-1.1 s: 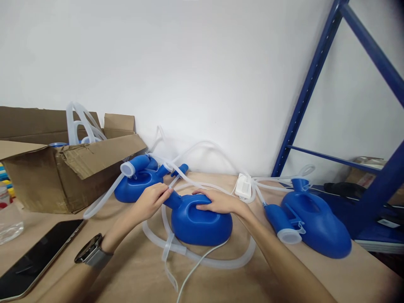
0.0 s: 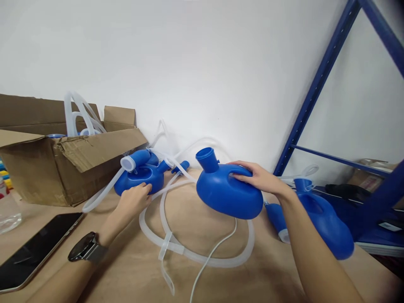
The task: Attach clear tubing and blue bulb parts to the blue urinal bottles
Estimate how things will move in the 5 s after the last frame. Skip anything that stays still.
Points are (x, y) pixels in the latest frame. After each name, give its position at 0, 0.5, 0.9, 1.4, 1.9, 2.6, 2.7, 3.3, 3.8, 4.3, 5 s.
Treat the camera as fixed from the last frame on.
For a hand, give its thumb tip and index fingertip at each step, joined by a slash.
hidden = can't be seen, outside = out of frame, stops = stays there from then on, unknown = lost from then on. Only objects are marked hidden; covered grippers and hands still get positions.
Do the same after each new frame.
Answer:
blue urinal bottle: (229, 190) (222, 206) (207, 208) (201, 211) stops
clear tubing with connector cap: (208, 262) (205, 273) (198, 267) (196, 273) (210, 288) (177, 291) (173, 288) (163, 285) (171, 292) (138, 298) (130, 294)
blue bulb with handle: (181, 167) (181, 167) (181, 167) (181, 167) (179, 174) (168, 176) (169, 177) (183, 170) (194, 166) (178, 172) (178, 171)
white plastic ring: (148, 195) (141, 208) (141, 208) (141, 208) (141, 208) (141, 208) (141, 208) (141, 208) (141, 208) hidden hidden
clear round lid with strap: hidden hidden hidden hidden hidden hidden hidden hidden (210, 169) (199, 170) (200, 167)
left hand: (150, 195)/(149, 197) (177, 220)/(162, 224) (165, 189)/(153, 205) (158, 193)/(156, 184) (166, 206)/(165, 196) (155, 195)/(158, 187) (150, 194)/(152, 186) (135, 195)/(137, 188) (154, 186)/(155, 178) (166, 183)/(164, 197) (167, 186)/(162, 200)
right hand: (230, 175)/(223, 167) (214, 192)/(208, 181) (201, 196)/(199, 181) (219, 185)/(217, 176) (221, 186)/(217, 182) (180, 191)/(180, 177) (182, 183)/(182, 174) (185, 180)/(195, 159) (204, 161)/(206, 164) (191, 165)/(191, 162) (192, 165)/(192, 159)

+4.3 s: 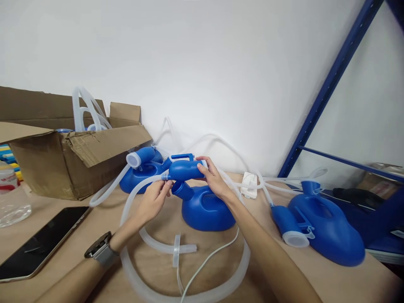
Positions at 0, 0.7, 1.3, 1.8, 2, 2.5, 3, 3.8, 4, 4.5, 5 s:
clear tubing with connector cap: (145, 294) (137, 289) (118, 291) (134, 286) (140, 287) (150, 286) (171, 281) (124, 288) (118, 292) (96, 290) (106, 273)
blue bulb with handle: (186, 170) (186, 169) (182, 173) (185, 169) (184, 167) (183, 168) (174, 173) (184, 178) (185, 180) (194, 168) (175, 183)
clear round lid with strap: (205, 168) (206, 166) (202, 167) (204, 166) (204, 168) (203, 169) (191, 179) (206, 172) (205, 173) (218, 167) (196, 179)
left hand: (171, 180)/(169, 194) (173, 183)/(167, 197) (169, 187)/(169, 177) (168, 182)/(164, 195) (168, 178)/(172, 189) (167, 176)/(161, 189) (161, 178)/(157, 184) (175, 191)/(170, 193) (178, 192)/(172, 196) (167, 183)/(161, 191) (180, 200)/(167, 164)
right hand: (197, 163)/(196, 160) (199, 163)/(198, 157) (193, 165)/(194, 158) (195, 165)/(198, 156) (193, 169)/(197, 156) (190, 174)/(195, 157) (179, 187)/(181, 168) (199, 171)/(195, 162) (201, 171)/(196, 164) (203, 169)/(206, 157) (187, 180)/(186, 166)

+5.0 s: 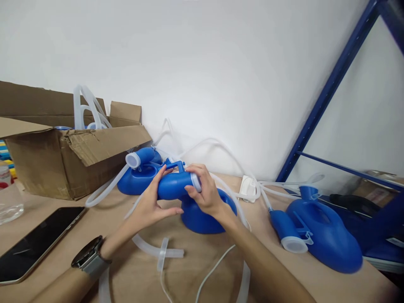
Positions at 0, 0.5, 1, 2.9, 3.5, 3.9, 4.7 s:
blue urinal bottle: (208, 214) (208, 214) (208, 214) (208, 214) (208, 214) (208, 214) (219, 204)
blue bulb with handle: (175, 185) (174, 192) (169, 189) (139, 161) (158, 174) (159, 175) (161, 177)
white plastic ring: (194, 182) (196, 189) (189, 184) (218, 160) (192, 178) (194, 187) (217, 177)
clear round lid with strap: (196, 182) (206, 169) (244, 157) hidden hidden (163, 206) (163, 206)
left hand: (179, 203)/(167, 166) (176, 202)/(171, 177) (171, 198)/(166, 175) (145, 169)/(133, 157) (162, 182)/(150, 165) (163, 184)/(151, 166) (164, 185)/(157, 167)
right hand: (188, 183)/(187, 169) (206, 163)/(198, 163) (240, 145)/(238, 146) (216, 163)/(214, 167) (193, 182)/(190, 189) (194, 189)/(195, 195) (203, 180)/(202, 173)

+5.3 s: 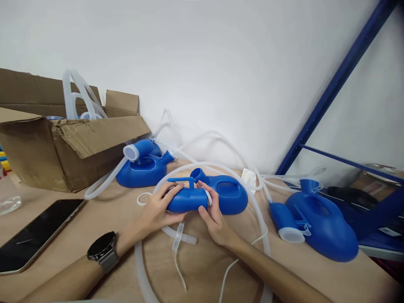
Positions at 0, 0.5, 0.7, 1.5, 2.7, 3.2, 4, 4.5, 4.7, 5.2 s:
blue urinal bottle: (223, 194) (223, 194) (223, 194) (223, 194) (223, 194) (223, 194) (218, 196) (219, 196) (217, 201) (219, 200)
blue bulb with handle: (187, 199) (197, 207) (197, 208) (197, 208) (202, 215) (218, 236) (237, 239) stops
white plastic ring: (145, 199) (145, 199) (145, 199) (145, 199) hidden hidden (194, 172) stops
white plastic ring: (208, 198) (215, 206) (215, 210) (215, 207) (225, 204) (236, 217) (246, 222) stops
left hand: (183, 208)/(186, 184) (186, 217)/(194, 192) (187, 218)/(194, 194) (186, 217)/(194, 193) (170, 196)/(174, 187) (149, 202)/(155, 200) (196, 176)/(198, 166) (199, 181)/(200, 175) (211, 172)/(206, 181) (200, 160)/(209, 171)
right hand: (199, 206)/(202, 186) (201, 212)/(204, 191) (202, 215)/(204, 193) (202, 208)/(203, 194) (216, 209)/(213, 195) (231, 216)/(228, 206) (212, 180)/(216, 181) (212, 182)/(217, 184) (212, 186)/(217, 186) (213, 186)/(218, 187)

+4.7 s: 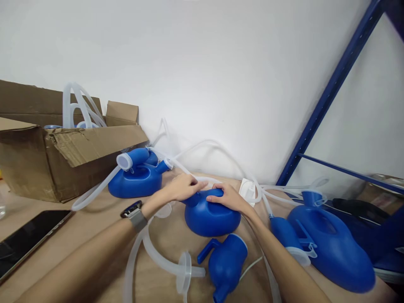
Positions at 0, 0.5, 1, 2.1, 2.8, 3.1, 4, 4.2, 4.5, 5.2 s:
blue bulb with handle: (227, 263) (227, 263) (227, 263) (204, 276) (174, 194) (168, 213) (170, 227) (172, 219) (168, 218) (170, 223)
white plastic ring: (240, 242) (240, 242) (240, 242) hidden (155, 198) (150, 202) hidden hidden hidden hidden
clear round lid with strap: (163, 210) (163, 210) hidden (164, 206) (151, 201) (152, 203) (152, 222) (153, 207) hidden hidden
left hand: (204, 182)/(199, 191) (193, 169)/(203, 181) (171, 212)/(176, 203) (178, 199)/(178, 193) (157, 189)/(165, 186) (157, 189)/(167, 186) (169, 200)/(179, 179) (173, 201)/(179, 187) (168, 199)/(171, 195) (172, 212)/(171, 215)
right hand: (206, 197)/(212, 197) (207, 197)/(213, 198) (210, 190)/(217, 194) (214, 290)/(196, 266) (192, 202)/(190, 176) (183, 255)/(175, 210) (174, 254)/(166, 216) (179, 244)/(177, 195) (181, 201)/(177, 183) (176, 204)/(179, 203)

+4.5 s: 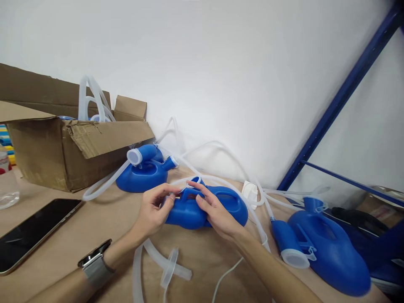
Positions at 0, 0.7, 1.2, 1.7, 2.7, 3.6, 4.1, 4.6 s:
blue bulb with handle: (187, 213) (190, 218) (193, 217) (197, 215) (194, 215) stops
left hand: (180, 195)/(182, 192) (183, 208)/(183, 211) (186, 211)/(191, 210) (189, 213)/(196, 209) (189, 208)/(187, 206) (189, 209)/(192, 213) (189, 207)/(190, 205) (188, 204)/(189, 208)
right hand: (194, 198)/(187, 181) (187, 201)/(188, 200) (192, 203)/(196, 210) (196, 202)/(200, 209) (191, 198)/(192, 209) (194, 205)/(197, 208) (196, 205)/(198, 206) (197, 208)/(200, 210)

